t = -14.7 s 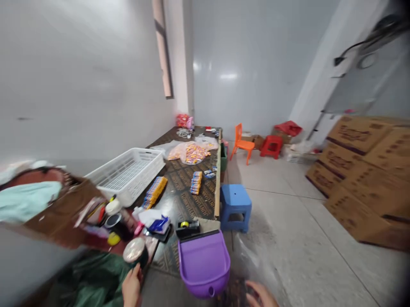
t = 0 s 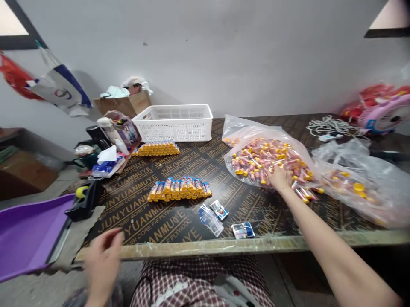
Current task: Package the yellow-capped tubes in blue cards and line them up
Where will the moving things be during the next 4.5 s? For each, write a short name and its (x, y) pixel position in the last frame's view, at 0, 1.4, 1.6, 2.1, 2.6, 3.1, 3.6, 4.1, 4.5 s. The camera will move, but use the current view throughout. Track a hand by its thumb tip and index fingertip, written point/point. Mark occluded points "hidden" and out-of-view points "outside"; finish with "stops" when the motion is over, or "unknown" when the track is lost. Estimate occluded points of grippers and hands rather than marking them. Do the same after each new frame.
yellow-capped pink tube: hidden (219, 211) (211, 214) (209, 218) (210, 221) (209, 219) (173, 185) (176, 184) hidden
blue card sleeve: (209, 217) (203, 207) (204, 208) (206, 210) (209, 216) (208, 213) (172, 181) (176, 180) hidden
left hand: (140, 225)/(139, 223) (195, 197)/(194, 201) (194, 196)/(194, 202) (209, 206)/(210, 205) (212, 210)/(215, 212) (209, 207)/(211, 210) (184, 183)/(179, 182) (184, 180)/(181, 181) (200, 212)/(196, 212)
right hand: (265, 169)/(270, 166) (223, 220)/(224, 211) (218, 224)/(214, 214) (217, 223)/(218, 200) (216, 234)/(212, 201) (214, 231)/(211, 198) (211, 198)/(218, 179) (230, 181)/(231, 176) (233, 169)/(235, 161)

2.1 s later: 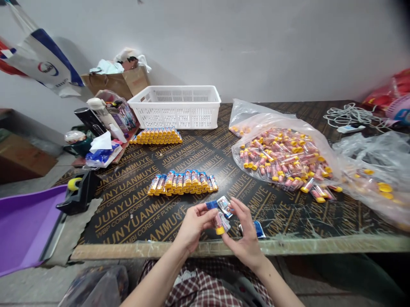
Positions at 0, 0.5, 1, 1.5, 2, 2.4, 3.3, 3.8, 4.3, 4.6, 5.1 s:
yellow-capped pink tube: (218, 223) (220, 228) (220, 226) (176, 182) (179, 180) hidden hidden hidden hidden hidden hidden
blue card sleeve: (215, 212) (219, 220) (218, 218) (176, 178) (180, 175) hidden hidden hidden hidden hidden hidden
yellow-capped pink tube: hidden hidden hidden hidden hidden hidden (250, 192) (231, 214) (217, 222) (220, 225) (222, 230)
blue card sleeve: hidden hidden hidden hidden hidden (212, 212) (210, 210) (211, 209) (209, 208) (217, 214) (220, 221)
left hand: (220, 210)/(220, 207) (225, 216)/(226, 217) (221, 213)/(222, 215) (189, 180)/(182, 178) (188, 175)/(185, 176) (205, 210)/(201, 209) (206, 207)/(206, 207) (200, 197)/(200, 203) (213, 206)/(206, 200) (221, 214)/(222, 214) (225, 219)/(226, 222)
right hand: (227, 228)/(230, 204) (227, 242)/(223, 204) (224, 238)/(222, 200) (220, 198)/(228, 175) (240, 177)/(240, 171) (242, 162)/(245, 153) (254, 196)/(249, 188) (237, 222)/(232, 213) (227, 230)/(219, 220) (227, 233)/(227, 204) (228, 242)/(225, 207)

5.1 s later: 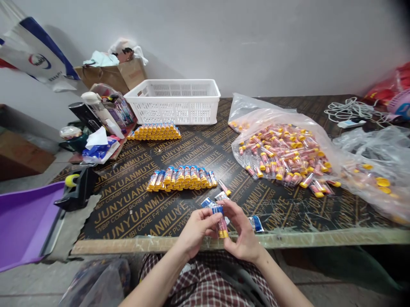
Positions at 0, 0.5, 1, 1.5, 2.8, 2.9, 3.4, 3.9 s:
yellow-capped pink tube: (222, 225) (206, 212) (162, 179) hidden hidden hidden hidden hidden
blue card sleeve: (219, 217) (204, 205) (163, 174) hidden hidden hidden hidden hidden
yellow-capped pink tube: (224, 188) (224, 188) (227, 189) (243, 192) (240, 208) (239, 210) (226, 216) (220, 225)
left hand: (224, 214)/(225, 218) (204, 200)/(203, 205) (166, 166)/(160, 170) (202, 204)/(200, 204) (208, 203)/(203, 199) (206, 199)/(203, 199) (202, 196)/(201, 201) (221, 212)/(221, 209)
right hand: (227, 237)/(225, 202) (220, 220)/(225, 190) (226, 188)/(227, 184) (241, 192)/(239, 188) (242, 216)/(240, 207) (242, 219)/(240, 210) (233, 228)/(229, 218) (228, 231)/(227, 205)

